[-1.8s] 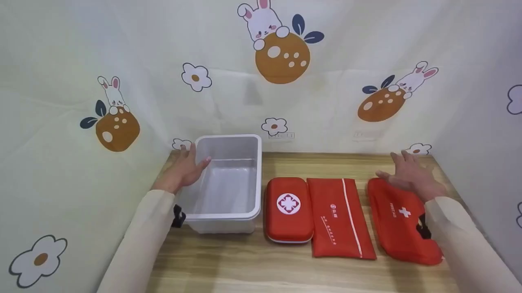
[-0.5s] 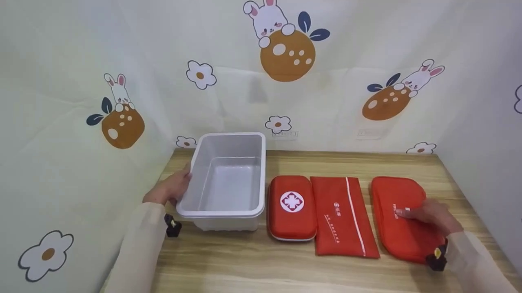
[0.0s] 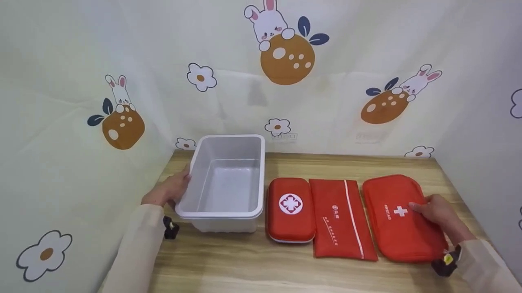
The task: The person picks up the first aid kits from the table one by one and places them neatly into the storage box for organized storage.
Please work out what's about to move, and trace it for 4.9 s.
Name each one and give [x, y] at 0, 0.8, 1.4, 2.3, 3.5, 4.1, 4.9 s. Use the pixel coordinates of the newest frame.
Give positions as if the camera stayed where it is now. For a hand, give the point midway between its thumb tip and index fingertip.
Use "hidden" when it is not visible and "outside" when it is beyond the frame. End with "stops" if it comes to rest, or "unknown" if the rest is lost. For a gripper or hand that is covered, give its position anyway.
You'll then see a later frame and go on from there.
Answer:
red zippered first aid bag with white cross: [402, 217] [391, 204] [365, 194] [318, 173] [244, 168] [230, 170] [225, 177]
right hand: [412, 209] [406, 187] [377, 179] [331, 159] [261, 156] [246, 157] [235, 166]

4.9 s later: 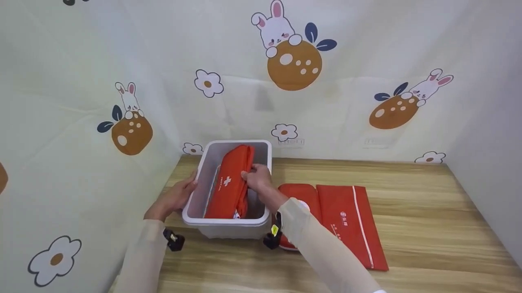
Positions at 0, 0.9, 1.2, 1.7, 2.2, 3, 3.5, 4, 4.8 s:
red zippered first aid bag with white cross: [232, 183] [229, 188] [232, 190] [234, 191] stops
right hand: [241, 172] [234, 190] [233, 195] [231, 194] [240, 184] [304, 192] [348, 212] [356, 223] [358, 224]

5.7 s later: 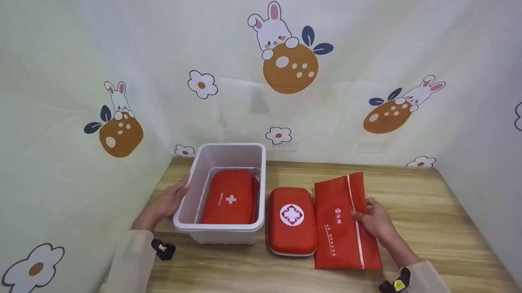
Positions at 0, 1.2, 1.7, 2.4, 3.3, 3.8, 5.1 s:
flat red pouch with white stripe: [345, 222] [316, 203] [294, 197] [262, 191] [239, 183] [234, 184] [223, 190]
right hand: [353, 213] [325, 186] [302, 182] [274, 177] [253, 171] [243, 176] [227, 187]

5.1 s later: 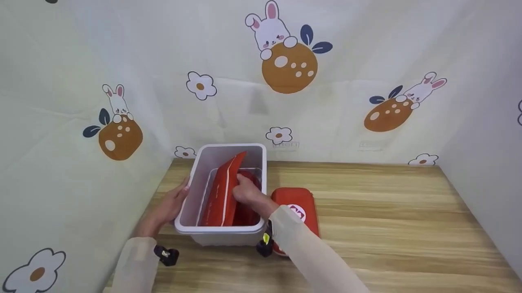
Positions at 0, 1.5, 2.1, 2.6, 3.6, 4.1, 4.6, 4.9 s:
right hand: [227, 188] [228, 190] [244, 194] [258, 199] [292, 209] [299, 211] [295, 220] [297, 219]

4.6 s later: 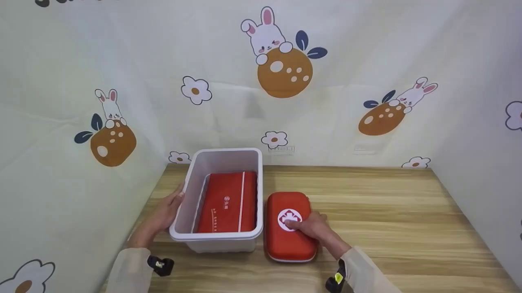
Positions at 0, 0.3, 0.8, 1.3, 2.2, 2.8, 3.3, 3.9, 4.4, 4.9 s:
red hard first aid case with round emblem: [290, 225] [290, 226] [288, 227] [286, 223] [293, 208] [295, 200] [291, 193] [274, 189] [253, 192] [237, 188]
right hand: [292, 224] [293, 224] [293, 223] [291, 219] [301, 202] [304, 194] [299, 187] [282, 183] [262, 183] [246, 182]

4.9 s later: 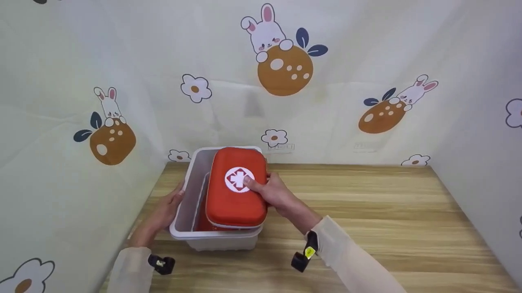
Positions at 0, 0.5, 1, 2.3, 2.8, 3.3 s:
red hard first aid case with round emblem: [237, 186] [224, 189] [219, 193] [220, 199] stops
right hand: [247, 180] [234, 182] [230, 185] [229, 199] [228, 198] [230, 190]

